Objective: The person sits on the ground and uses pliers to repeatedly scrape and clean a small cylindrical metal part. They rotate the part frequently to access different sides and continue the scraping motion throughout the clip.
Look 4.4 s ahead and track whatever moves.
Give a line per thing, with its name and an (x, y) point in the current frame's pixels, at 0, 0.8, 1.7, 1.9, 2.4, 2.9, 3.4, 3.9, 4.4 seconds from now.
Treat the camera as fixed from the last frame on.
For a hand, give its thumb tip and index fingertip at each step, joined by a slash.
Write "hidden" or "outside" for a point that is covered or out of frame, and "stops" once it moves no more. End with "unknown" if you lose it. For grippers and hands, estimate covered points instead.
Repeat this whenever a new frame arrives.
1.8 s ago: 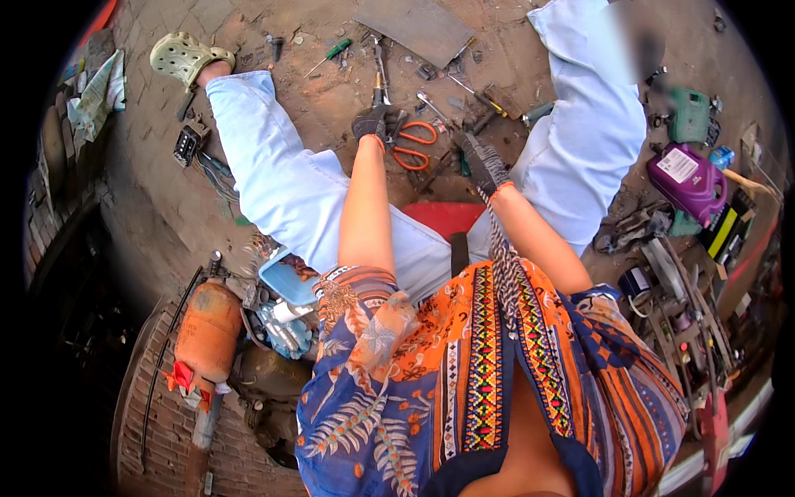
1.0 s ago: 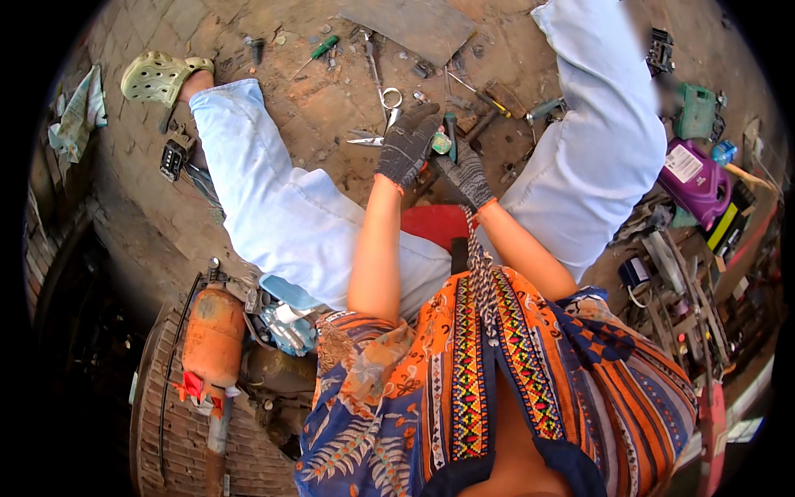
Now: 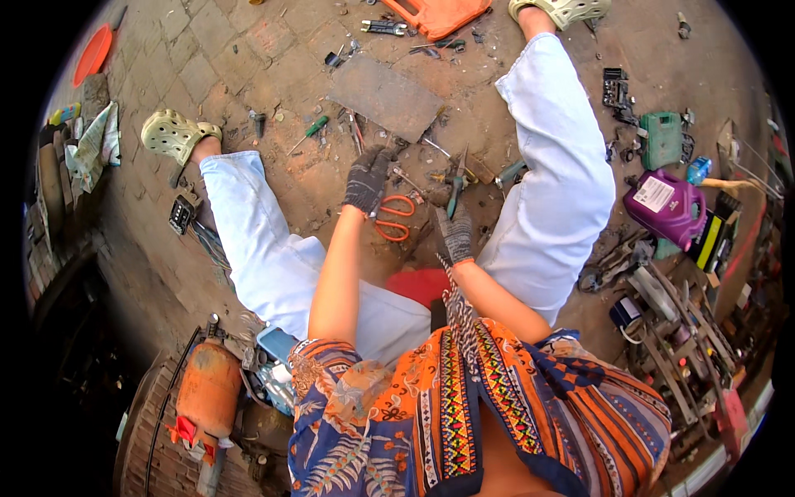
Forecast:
green-handled needle-nose pliers: (457, 186) (448, 187) (425, 177) (446, 166) (437, 170) (437, 175) (451, 156) (462, 156) (477, 81)
bunch of thin copper wire: hidden hidden (286, 188) (257, 219) (154, 315) (132, 318) hidden hidden hidden
left hand: (385, 153)/(389, 154) (421, 75)/(400, 62) (271, 142)/(278, 159) (205, 166)/(218, 180) (85, 360)/(108, 364) (61, 358)/(83, 365) (322, 104)/(324, 124) (376, 136)/(365, 144) (362, 147)/(357, 145)
right hand: (433, 208)/(441, 197) (427, 217)/(432, 212) (412, 196)/(418, 182) (427, 191)/(432, 175) (417, 205)/(420, 189) (416, 198)/(419, 191) (423, 185)/(425, 182) (440, 168)/(441, 165) (448, 81)/(469, 86)

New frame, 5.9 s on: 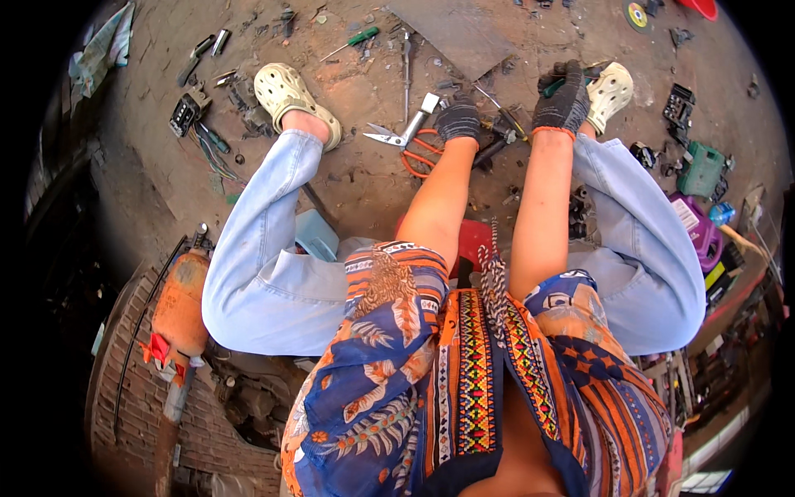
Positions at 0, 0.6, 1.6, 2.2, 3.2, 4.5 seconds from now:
green-handled needle-nose pliers: (576, 76) (579, 74) (403, 98) (407, 113) (487, 91) (499, 110)
bunch of thin copper wire: hidden hidden (374, 150) (392, 133) hidden hidden
left hand: (465, 109)/(459, 101) (468, 111)/(457, 105) (365, 114)/(377, 121) (390, 117)/(397, 124) (410, 155)/(399, 151) (423, 71)/(408, 65)
right hand: (569, 64)/(565, 67) (563, 64)/(561, 69) (388, 139)/(408, 122) (410, 151)/(424, 132) (469, 103)/(464, 104) (481, 119)/(477, 118)

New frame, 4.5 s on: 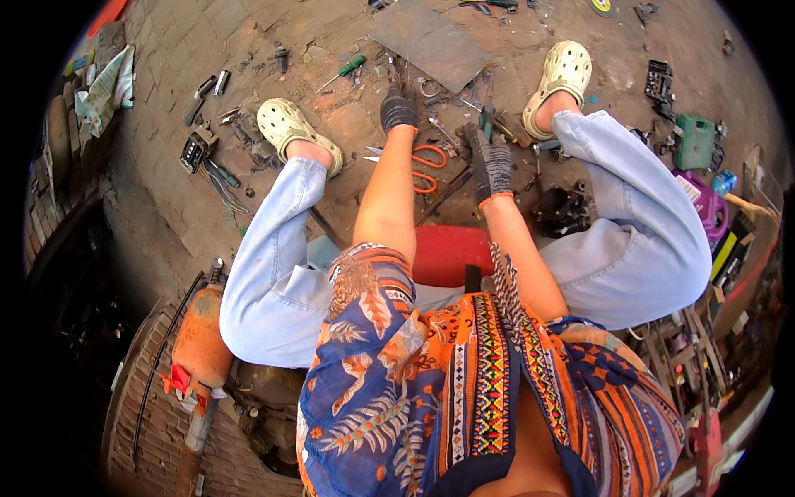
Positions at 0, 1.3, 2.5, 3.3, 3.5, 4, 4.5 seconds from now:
green-handled needle-nose pliers: (487, 117) (305, 105) hidden (765, 282) (759, 196) outside (111, 161)
bunch of thin copper wire: hidden (208, 143) hidden (302, 357) (334, 345) (257, 299) hidden
left hand: (411, 91)/(396, 88) (162, 95)/(173, 92) (132, 128)/(136, 125) (304, 366)/(307, 365) (337, 354)/(339, 351) (262, 302)/(266, 303) (227, 336)/(228, 332)
right hand: (471, 128)/(468, 129) (298, 164)/(315, 143) outside (726, 280)/(737, 250) (673, 290)/(690, 248) outside (116, 167)/(120, 162)

